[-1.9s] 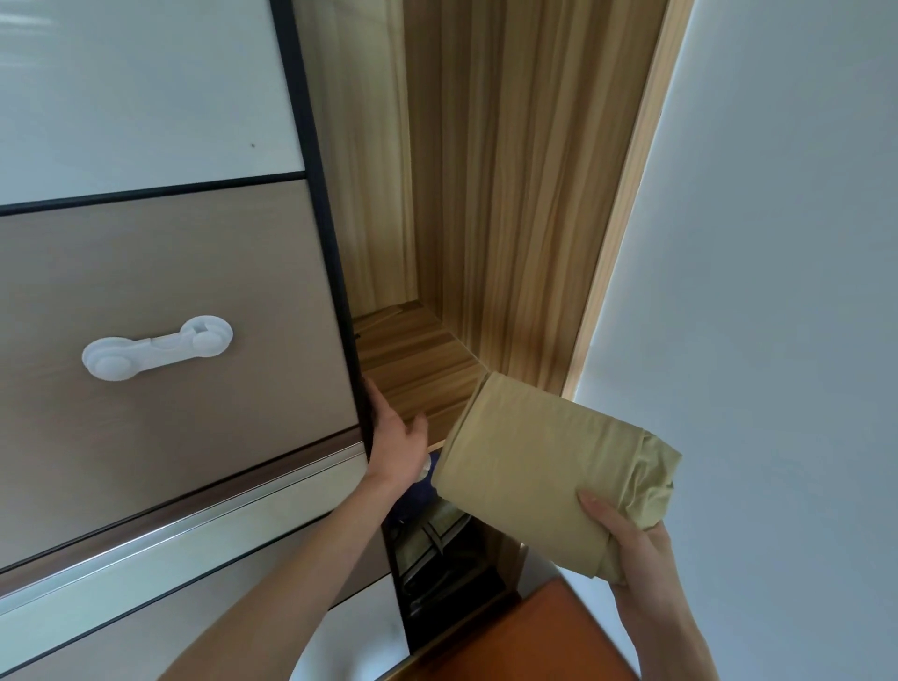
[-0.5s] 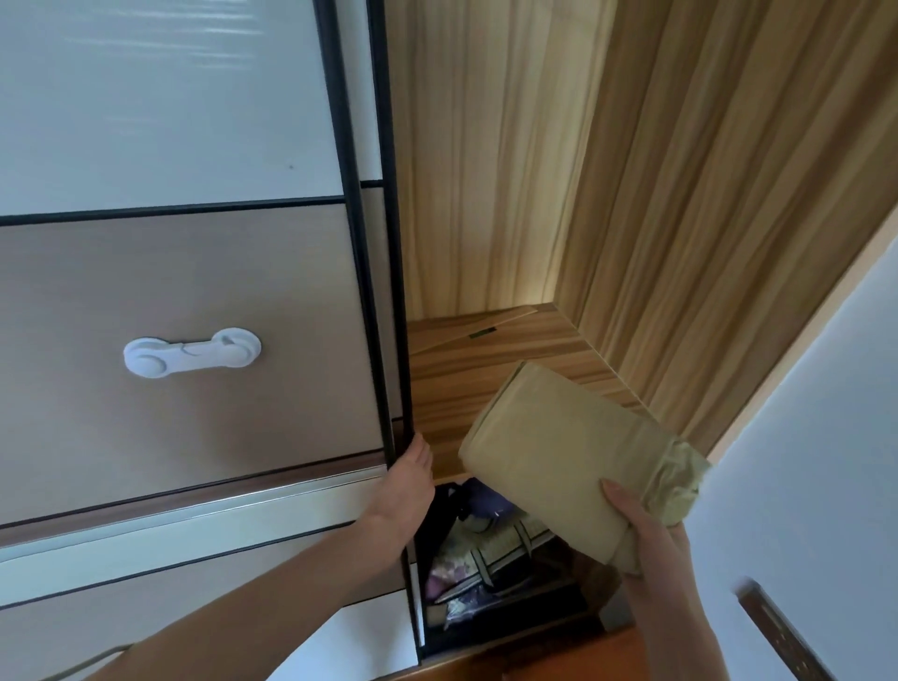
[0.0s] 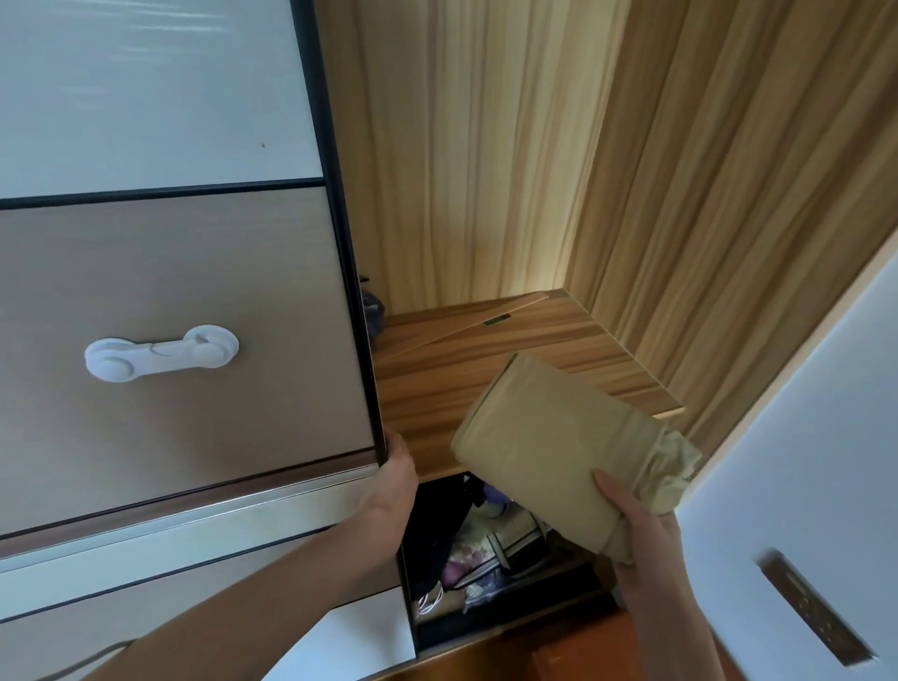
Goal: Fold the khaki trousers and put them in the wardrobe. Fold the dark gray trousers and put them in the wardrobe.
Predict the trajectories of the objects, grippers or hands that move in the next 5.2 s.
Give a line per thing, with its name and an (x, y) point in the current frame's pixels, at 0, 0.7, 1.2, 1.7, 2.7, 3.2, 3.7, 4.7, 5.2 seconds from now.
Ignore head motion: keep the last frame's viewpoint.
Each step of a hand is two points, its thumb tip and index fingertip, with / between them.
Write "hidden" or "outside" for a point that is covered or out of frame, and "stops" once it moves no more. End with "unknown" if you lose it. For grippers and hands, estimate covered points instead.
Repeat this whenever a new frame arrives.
folded khaki trousers: (574, 452) (500, 468) (515, 464) (500, 422) (486, 411) stops
paneled sliding wardrobe door: (174, 355) (72, 367) (88, 374) (277, 489) (277, 489) (277, 489) (277, 489) (277, 489) hidden

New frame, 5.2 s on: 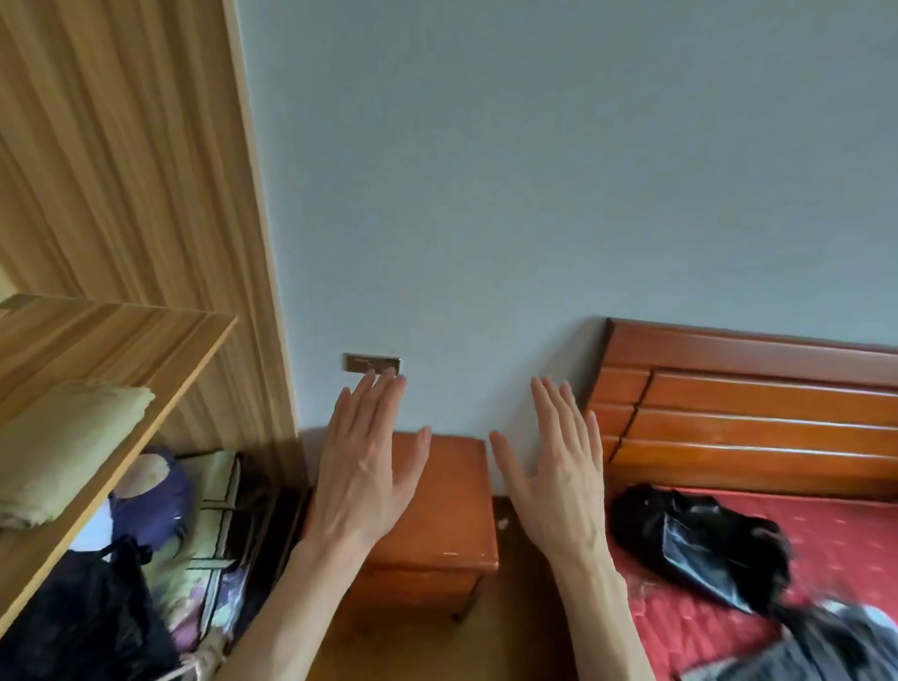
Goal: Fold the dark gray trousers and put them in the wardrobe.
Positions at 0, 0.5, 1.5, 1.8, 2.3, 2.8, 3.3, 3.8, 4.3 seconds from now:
left hand: (424, 424)/(401, 378) outside/(848, 653) outside outside outside outside (847, 646)/(847, 630) (780, 626)/(802, 625) (798, 628)/(801, 623)
right hand: (499, 431)/(541, 378) outside outside outside outside outside outside (838, 676)/(861, 666) outside

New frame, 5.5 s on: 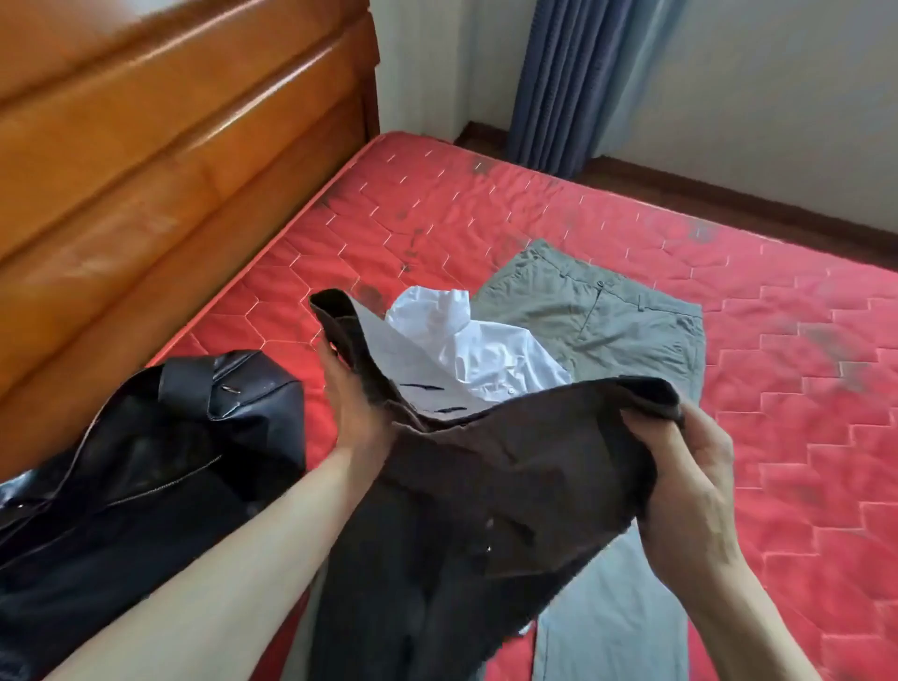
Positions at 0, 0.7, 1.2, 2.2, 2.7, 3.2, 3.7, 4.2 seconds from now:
left hand: (404, 380)/(348, 366) (858, 137)/(820, 199) unknown

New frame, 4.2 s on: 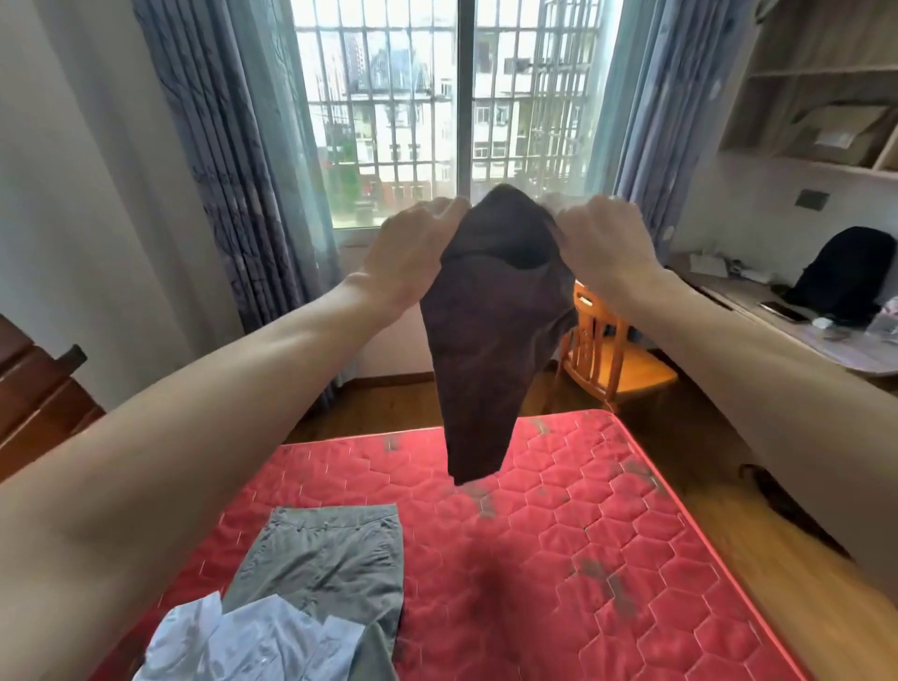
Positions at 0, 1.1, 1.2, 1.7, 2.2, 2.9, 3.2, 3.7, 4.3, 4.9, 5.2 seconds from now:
dark gray trousers: (494, 323) outside outside outside outside outside outside outside outside outside outside
left hand: (417, 237)/(450, 213) outside outside outside outside outside outside outside outside outside outside
right hand: (571, 215)/(564, 212) outside outside outside outside outside outside outside outside outside outside

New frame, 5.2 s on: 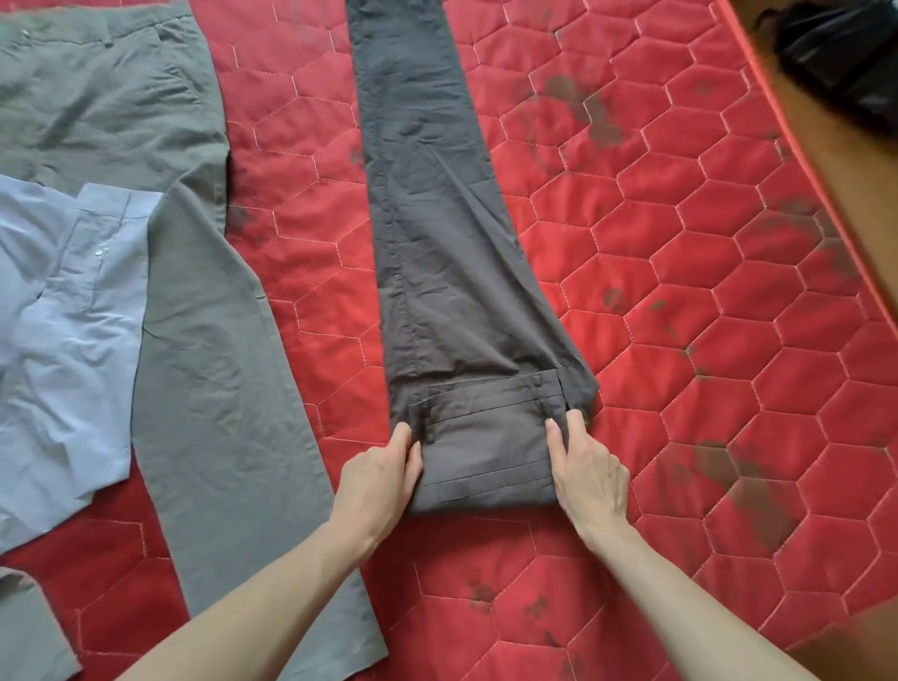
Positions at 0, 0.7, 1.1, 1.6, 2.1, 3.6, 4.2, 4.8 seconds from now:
dark gray trousers: (463, 302) (465, 296) (484, 281) (479, 296) (463, 304) (463, 290) stops
left hand: (417, 446)/(402, 453) (464, 522)/(480, 428) (478, 524)/(476, 429) (493, 487)/(511, 435) (460, 429)/(455, 445) (392, 420)/(411, 427) (396, 412)/(406, 430) (367, 430)/(403, 380)
right hand: (552, 423)/(569, 433) (544, 429)/(539, 379) (549, 509)/(535, 412) (583, 471)/(551, 434) (565, 391)/(547, 398) (568, 386)/(562, 411) (570, 404)/(566, 424) (597, 410)/(547, 367)

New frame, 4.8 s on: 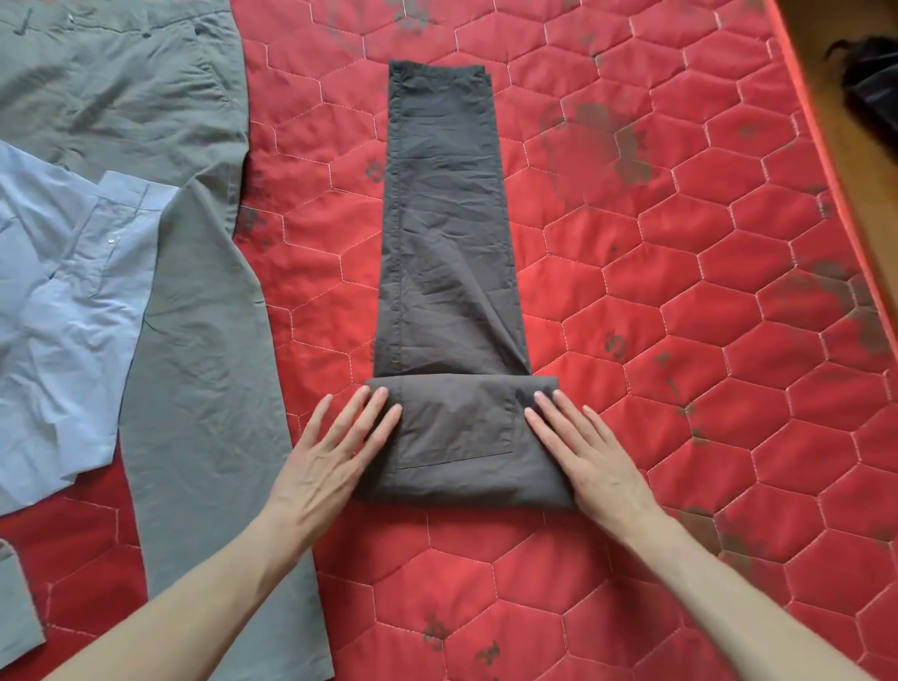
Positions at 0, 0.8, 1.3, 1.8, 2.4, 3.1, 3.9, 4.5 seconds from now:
dark gray trousers: (456, 330) (450, 340) (442, 333) (443, 331) (442, 333) (445, 351) (420, 334) (425, 356)
left hand: (342, 451)/(386, 404) (350, 380)/(388, 383) (383, 357)/(364, 367) (380, 366)/(364, 366) (344, 376)/(362, 322) (365, 427)/(391, 386) (347, 356)/(325, 332) (338, 426)/(374, 362)
right hand: (580, 461)/(534, 410) (556, 383)/(547, 363) (533, 356)/(550, 315) (534, 331)/(528, 328) (548, 376)/(534, 321) (544, 388)/(526, 367) (487, 335)/(517, 286) (532, 372)/(492, 335)

